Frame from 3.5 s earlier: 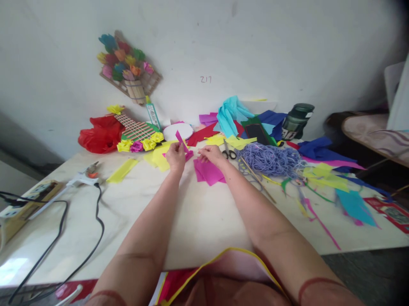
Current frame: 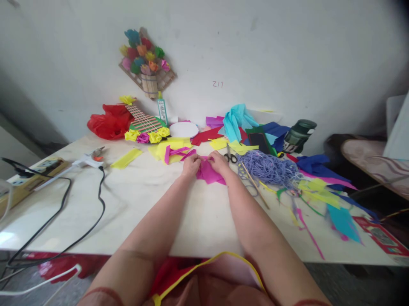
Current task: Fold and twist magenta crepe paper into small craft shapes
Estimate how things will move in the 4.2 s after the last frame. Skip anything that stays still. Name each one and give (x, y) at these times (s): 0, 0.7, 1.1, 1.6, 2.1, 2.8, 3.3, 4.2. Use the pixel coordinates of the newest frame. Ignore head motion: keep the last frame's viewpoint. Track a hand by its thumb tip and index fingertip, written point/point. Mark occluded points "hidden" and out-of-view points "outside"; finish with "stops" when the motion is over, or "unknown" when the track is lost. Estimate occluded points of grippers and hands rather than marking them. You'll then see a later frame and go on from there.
magenta crepe paper square: (208, 168) (210, 159) (209, 158) (210, 160) (209, 158) (207, 152) (206, 153) (204, 158)
left hand: (198, 162)/(204, 160) (199, 162)/(202, 160) (196, 148)/(202, 156) (205, 158)/(199, 161) (202, 155)/(198, 159) (198, 151)/(196, 154) (198, 152)/(194, 155) (200, 153)/(197, 153)
right hand: (210, 160)/(208, 161) (218, 151)/(218, 151) (219, 150)/(218, 150) (218, 151)/(217, 148) (218, 152)/(220, 149) (209, 155)/(217, 157) (210, 155)/(216, 154) (208, 158)/(215, 156)

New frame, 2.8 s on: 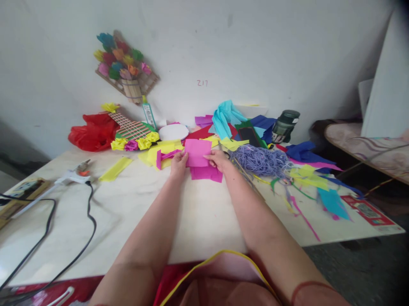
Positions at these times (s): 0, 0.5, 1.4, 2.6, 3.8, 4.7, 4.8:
magenta crepe paper square: (198, 153) (197, 154) (196, 159) (200, 169) stops
left hand: (190, 153)/(188, 155) (189, 154)/(186, 157) (191, 154)/(189, 155) (194, 154)/(191, 159) (195, 161)/(192, 162) stops

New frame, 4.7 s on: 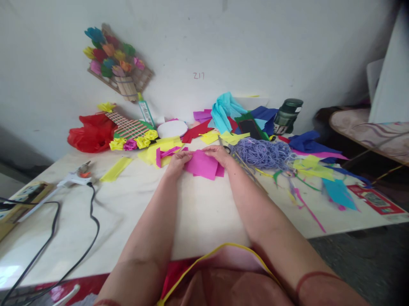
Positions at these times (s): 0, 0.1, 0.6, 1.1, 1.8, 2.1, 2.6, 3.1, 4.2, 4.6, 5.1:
magenta crepe paper square: (202, 165) (202, 165) (202, 165) (203, 165) (203, 165) (203, 166) (203, 166) (201, 157) (200, 159) stops
right hand: (204, 154)/(202, 151) (205, 154)/(202, 151) (206, 153)/(203, 151) (203, 151)/(203, 151) (201, 152)/(203, 154) (200, 151)/(202, 154) (199, 154)/(201, 155) (206, 142)/(204, 147) (198, 154)/(201, 140) (196, 160)/(196, 143) (199, 154)/(200, 154)

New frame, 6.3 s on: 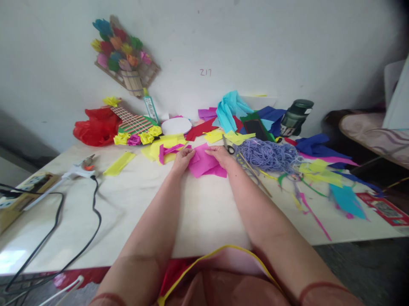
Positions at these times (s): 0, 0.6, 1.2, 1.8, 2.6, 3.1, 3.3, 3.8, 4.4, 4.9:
right hand: (204, 152)/(204, 151) (203, 152)/(202, 148) (205, 156)/(198, 153) (204, 157)/(198, 157) (200, 153)/(200, 157) (200, 153)/(203, 157) (200, 153)/(201, 156) (200, 154)/(202, 157) (199, 153)/(205, 158) (202, 151)/(208, 155)

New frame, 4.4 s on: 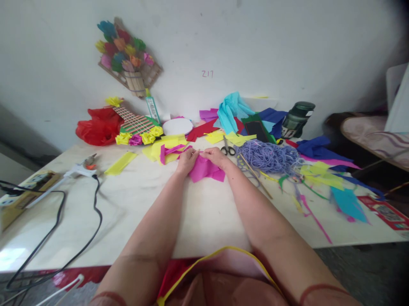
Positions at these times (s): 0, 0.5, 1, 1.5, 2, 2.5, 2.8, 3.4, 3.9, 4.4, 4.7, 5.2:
magenta crepe paper square: (202, 167) (202, 164) (202, 164) (195, 154) (200, 159) (201, 157) (200, 158) (200, 159) stops
left hand: (201, 150)/(195, 157) (195, 148)/(192, 156) (196, 148)/(193, 156) (184, 143)/(183, 153) (193, 146)/(189, 156) (193, 148)/(190, 156) (192, 149)/(190, 156) (191, 150)/(189, 156) (190, 149)/(188, 155) (190, 150)/(188, 156) (190, 150)/(188, 155) (192, 147)/(187, 156)
right hand: (200, 154)/(206, 159) (203, 152)/(209, 156) (203, 153)/(206, 155) (200, 149)/(203, 153) (201, 156)/(203, 156) (202, 152)/(206, 154) (202, 154)/(205, 155) (203, 153)/(200, 150) (202, 154)/(199, 150) (202, 156)/(198, 154) stops

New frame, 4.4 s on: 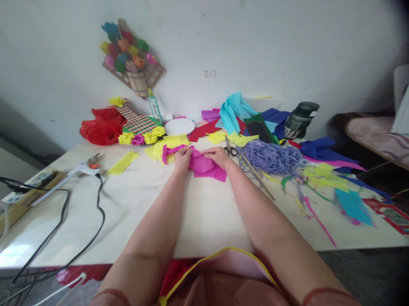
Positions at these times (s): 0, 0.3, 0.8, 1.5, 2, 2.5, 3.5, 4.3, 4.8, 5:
left hand: (192, 149)/(190, 156) (192, 150)/(190, 155) (194, 147)/(189, 156) (197, 147)/(193, 156) (201, 150)/(194, 156) (202, 152)/(197, 154) unknown
right hand: (204, 156)/(200, 154) (205, 156)/(200, 154) (204, 155)/(200, 154) (200, 155)/(203, 157) (201, 155)/(206, 157) (202, 154)/(204, 158) (202, 155)/(202, 158) (202, 153)/(205, 157) (202, 150)/(205, 154) (203, 146)/(205, 152)

